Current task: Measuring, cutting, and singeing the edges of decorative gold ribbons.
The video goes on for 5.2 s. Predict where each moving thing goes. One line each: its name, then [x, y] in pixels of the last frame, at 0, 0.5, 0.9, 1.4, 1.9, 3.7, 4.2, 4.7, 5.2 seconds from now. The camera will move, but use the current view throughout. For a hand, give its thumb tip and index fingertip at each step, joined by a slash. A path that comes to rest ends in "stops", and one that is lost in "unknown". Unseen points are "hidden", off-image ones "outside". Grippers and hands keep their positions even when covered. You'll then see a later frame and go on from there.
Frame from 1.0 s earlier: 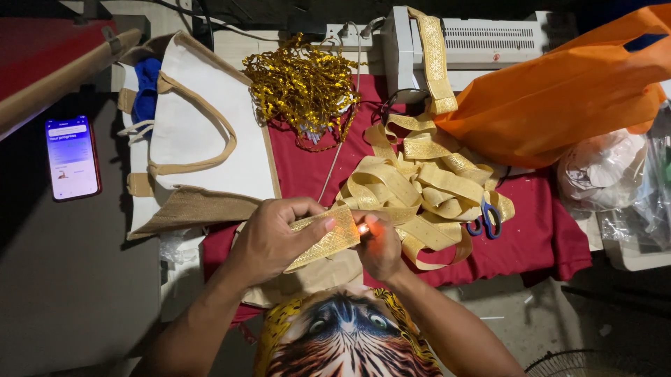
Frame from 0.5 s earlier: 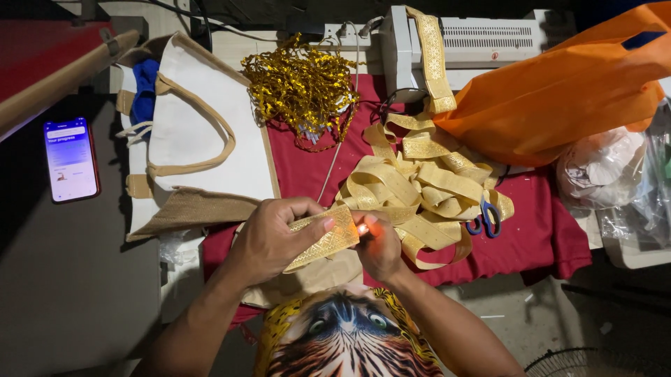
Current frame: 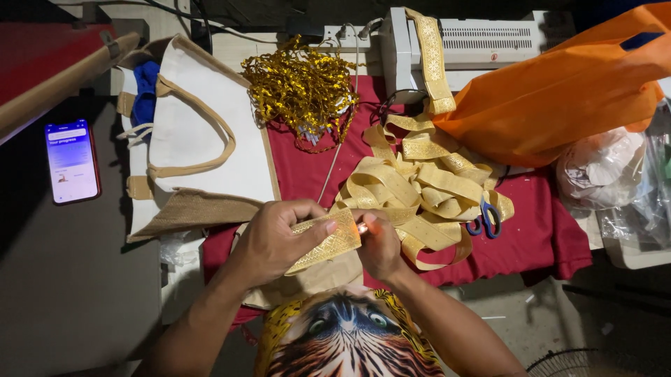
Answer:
gold ribbon strip: [328, 239] [324, 229] [347, 259] [369, 276] [286, 207] [236, 234] [420, 149] [336, 263] [360, 226]
blue lighter: [362, 228] [364, 215] [406, 265] [437, 281] [325, 182] [311, 165] stops
left hand: [333, 226]/[330, 234] [323, 217]/[327, 218] [338, 270]/[330, 270] [367, 299]/[364, 285] [297, 215]/[311, 208] [122, 314]/[139, 285] [99, 160]/[118, 139] [318, 233]/[335, 212] [205, 210]/[205, 219]
right hand: [371, 215]/[342, 231] [354, 227]/[343, 219] [369, 263]/[377, 255] [398, 271]/[397, 264] [324, 189]/[322, 185] [390, 292]/[379, 281] [608, 188]/[590, 189] [348, 254]/[340, 254] [523, 239]/[524, 234]

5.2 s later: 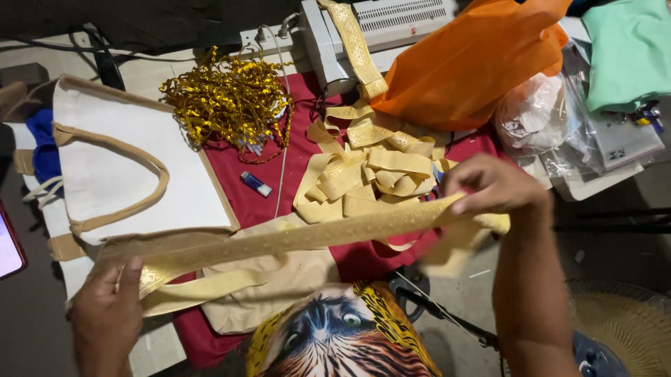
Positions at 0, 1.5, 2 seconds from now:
gold ribbon strip: [304, 237] [207, 268] [226, 262]
left hand: [140, 261]/[145, 269] [271, 290]/[255, 241] [248, 259]/[252, 256]
right hand: [458, 212]/[460, 206] [323, 251]/[321, 247] [400, 188]/[400, 175]

